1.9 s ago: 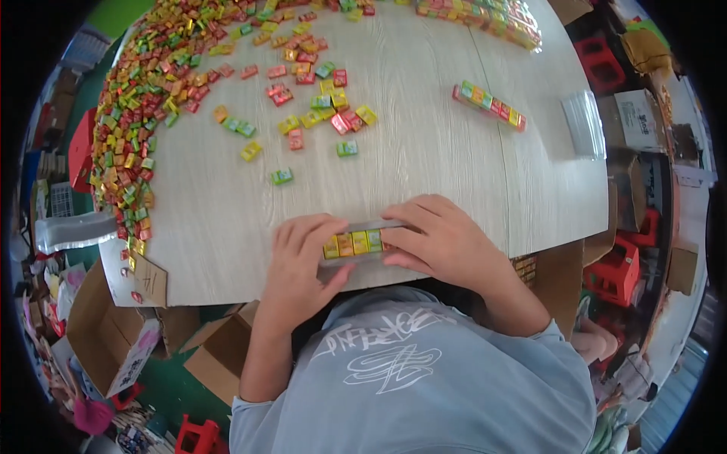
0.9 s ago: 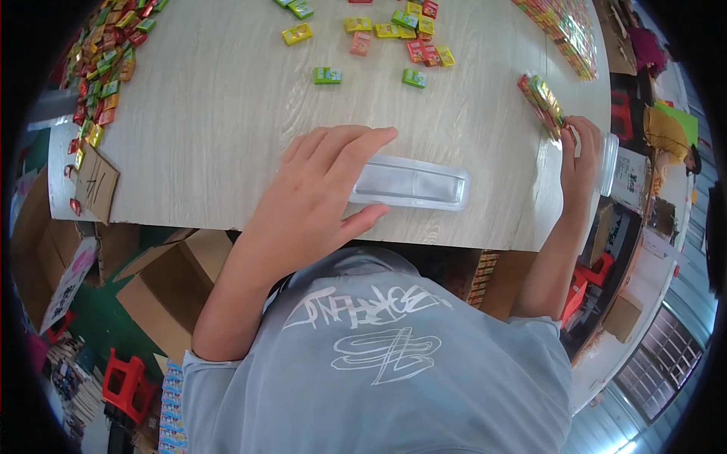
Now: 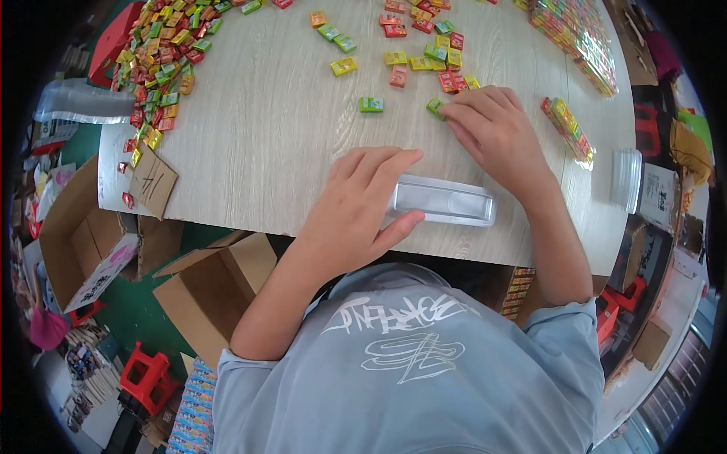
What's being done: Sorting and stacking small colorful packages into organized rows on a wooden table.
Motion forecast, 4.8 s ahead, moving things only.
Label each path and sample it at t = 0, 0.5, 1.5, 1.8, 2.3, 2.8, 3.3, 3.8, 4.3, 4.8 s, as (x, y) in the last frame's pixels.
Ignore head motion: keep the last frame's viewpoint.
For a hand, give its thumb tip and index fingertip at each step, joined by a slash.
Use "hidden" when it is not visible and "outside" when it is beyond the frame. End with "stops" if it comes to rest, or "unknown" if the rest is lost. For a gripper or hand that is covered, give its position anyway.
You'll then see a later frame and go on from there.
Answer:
green candy pack: (370, 104) (370, 104) (372, 126) (367, 132) hidden hidden hidden hidden hidden (367, 135)
pink candy pack: (399, 76) (399, 76) (387, 116) (380, 126) stops
green candy pack: (436, 108) (426, 98) (401, 110) (397, 125) stops
red candy pack: (448, 82) hidden hidden (412, 122) (414, 121) (409, 124) stops
red candy pack: (459, 83) (459, 83) (459, 83) (457, 87) (454, 93) (423, 121) (455, 119) (455, 118) (449, 118) (444, 118)
yellow candy pack: (473, 83) (473, 83) (473, 83) (473, 83) (454, 99) (436, 116) (470, 119) (471, 118) (465, 119) (459, 121)
pink candy pack: (457, 41) (457, 41) (457, 41) (457, 41) (457, 41) (457, 41) (457, 41) (451, 61) (430, 116) (426, 134)
left hand: (416, 216)/(419, 152) (416, 215)/(420, 153) (368, 142)/(372, 117) (374, 147)/(378, 111) (379, 147)/(381, 113) (375, 145)/(380, 123) (375, 146)/(380, 125) (374, 146)/(379, 124) (377, 149)/(380, 115) (375, 150)/(380, 115)
right hand: (453, 126)/(449, 112) (441, 115)/(437, 99) (422, 133)/(401, 115) (434, 131)/(419, 108) (470, 115)/(459, 94) (446, 144)/(431, 124) (475, 132)/(471, 105) (473, 89)/(459, 63) (452, 130)/(441, 114) (452, 151)/(439, 108)

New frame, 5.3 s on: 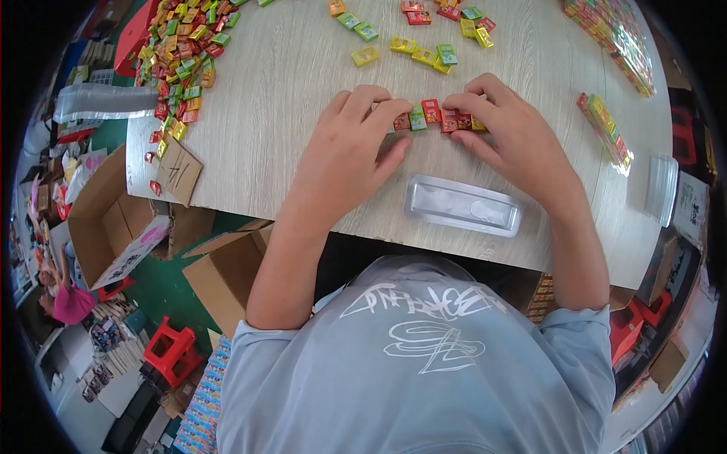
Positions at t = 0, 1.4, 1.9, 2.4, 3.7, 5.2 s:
clear plastic tray: (463, 205) (463, 205) (463, 205) (463, 205) (459, 195) (449, 199)
green candy pack: (390, 126) hidden hidden hidden (418, 181) (414, 192)
pink candy pack: (401, 120) (399, 120) (398, 121) (398, 124) (435, 185) (429, 193)
green candy pack: (417, 117) (414, 119) (414, 118) (414, 123) (450, 191) (446, 197)
red candy pack: (432, 110) (429, 117) (429, 117) (429, 120) (464, 196) (461, 202)
red candy pack: (463, 119) (460, 117) (460, 114) (459, 118) (490, 202) hidden
yellow candy pack: (478, 123) (473, 120) (474, 114) (473, 119) (501, 207) hidden
pink candy pack: (449, 119) (445, 116) (445, 116) (444, 120) (478, 198) (474, 204)
left hand: (400, 141)/(407, 110) (403, 136)/(400, 106) (403, 136)/(408, 96) (403, 137)/(403, 111) (420, 225)/(439, 187) (421, 216)/(432, 173)
right hand: (462, 135)/(454, 107) (452, 130)/(440, 102) (466, 133)/(452, 94) (466, 132)/(453, 104) (499, 233)/(505, 208) (479, 225)/(483, 204)

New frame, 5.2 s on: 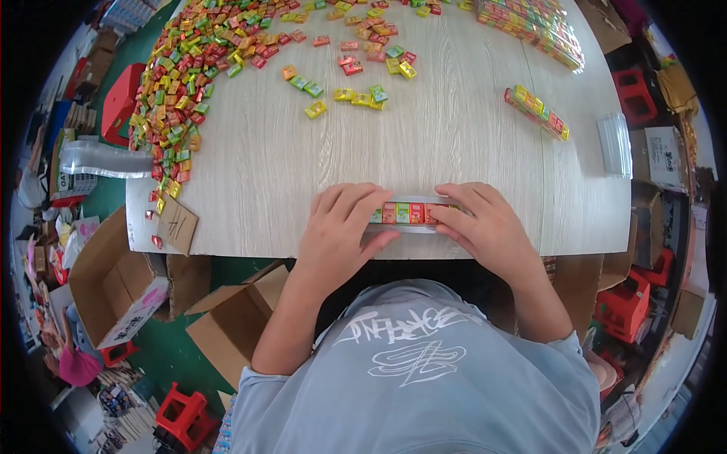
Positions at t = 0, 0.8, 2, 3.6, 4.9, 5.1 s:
clear plastic tray: (407, 213) (554, 112) (542, 106) stops
right hand: (440, 230)/(437, 210) (575, 138)/(575, 128) (544, 126)/(552, 109) (541, 125)/(551, 106) (401, 100)/(400, 49) (406, 104)/(405, 52)

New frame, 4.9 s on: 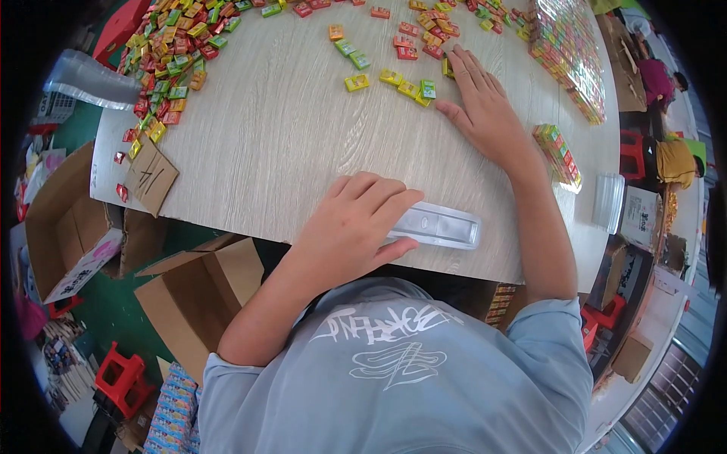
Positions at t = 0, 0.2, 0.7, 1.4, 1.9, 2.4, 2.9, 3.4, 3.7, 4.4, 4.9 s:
green candy pack: (471, 123) (471, 123) (471, 123) (471, 123) (471, 123) (471, 123) (471, 123) (471, 123) (462, 126) (459, 124) (461, 144)
red candy pack: (480, 134) (480, 134) (480, 134) (480, 134) (480, 134) (480, 134) (480, 134) (475, 136) (471, 155) (436, 163) (434, 146)
yellow candy pack: (477, 151) (477, 151) (477, 151) (477, 151) (477, 151) (477, 151) (477, 151) (458, 141) (457, 148) (456, 146) (450, 144)
yellow candy pack: (448, 68) (449, 70) (449, 79) (462, 143) (462, 143) (462, 143) (452, 142) hidden hidden hidden hidden
red candy pack: hidden hidden hidden hidden (460, 56) (484, 106) stops
orange candy pack: hidden hidden hidden hidden (465, 47) (502, 113) stops
right hand: (438, 101)/(453, 51) (441, 107)/(456, 56) (441, 114)/(451, 60) (454, 66)/(447, 32) (472, 82)/(466, 51) (500, 149)/(499, 117) (493, 140)/(490, 110) (473, 158)/(476, 143) (474, 176)/(477, 163) (465, 161)/(468, 137) (464, 171)/(464, 151)

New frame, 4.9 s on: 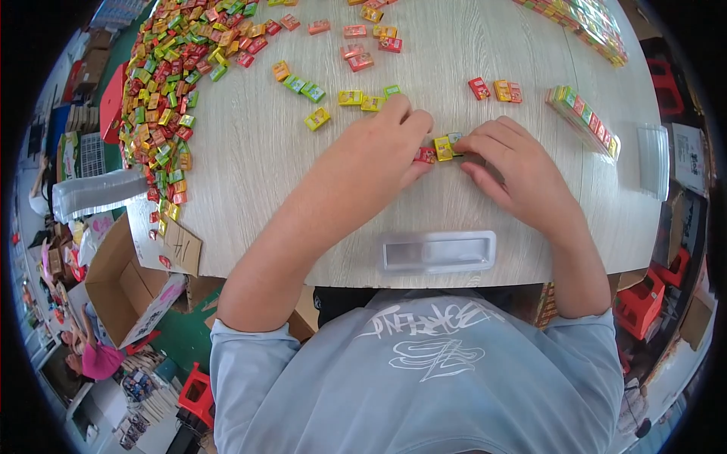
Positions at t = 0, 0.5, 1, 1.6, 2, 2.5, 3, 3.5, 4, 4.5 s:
clear plastic tray: (437, 252) (437, 252) (437, 252) (437, 252) (437, 252) (437, 252) (450, 232) (448, 222) (432, 202) (438, 200)
green candy pack: (456, 143) (461, 145) (461, 145) (460, 146) (458, 152) (469, 234) hidden hidden hidden hidden
yellow candy pack: (443, 148) (447, 148) (447, 148) (446, 150) (443, 150) (451, 232) hidden hidden hidden hidden
red candy pack: (478, 89) (478, 89) (477, 93) (474, 143) (472, 151) (484, 230) hidden hidden hidden hidden
orange candy pack: (502, 91) (501, 96) (491, 86) (487, 142) (485, 150) (500, 231) hidden hidden hidden hidden
pink candy pack: (515, 93) hidden hidden (500, 143) hidden hidden hidden hidden hidden hidden
left hand: (422, 168)/(423, 136) (402, 158)/(417, 139) (415, 160)/(425, 128) (431, 172)/(437, 132) (438, 164)/(444, 140) (436, 239)/(450, 215) (430, 255)/(434, 226) (428, 237)/(429, 215) (412, 216)/(410, 200) (413, 225)/(411, 209)
right hand: (472, 169)/(465, 148) (501, 118)/(498, 89) (499, 118)/(483, 93) (503, 158)/(498, 120) (482, 162)/(478, 137) (494, 241)/(492, 212) (489, 236)/(488, 212) (478, 232)/(473, 205) (469, 220)/(458, 188) (475, 207)/(472, 179)

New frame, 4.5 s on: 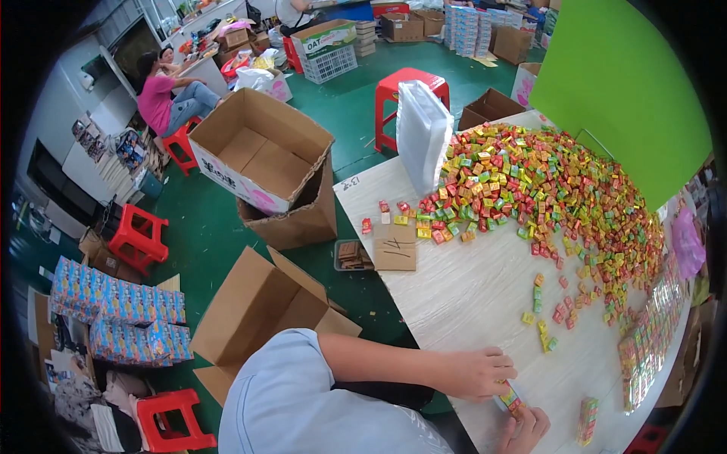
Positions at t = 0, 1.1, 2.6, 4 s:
clear plastic tray: (510, 398) (506, 405) (519, 440) (457, 443)
left hand: (485, 398)/(499, 390) (483, 403)/(508, 395) (495, 432)/(521, 429) (467, 450)/(472, 441)
right hand: (510, 418)/(524, 405) (506, 417)/(521, 403) outside outside/(486, 440)

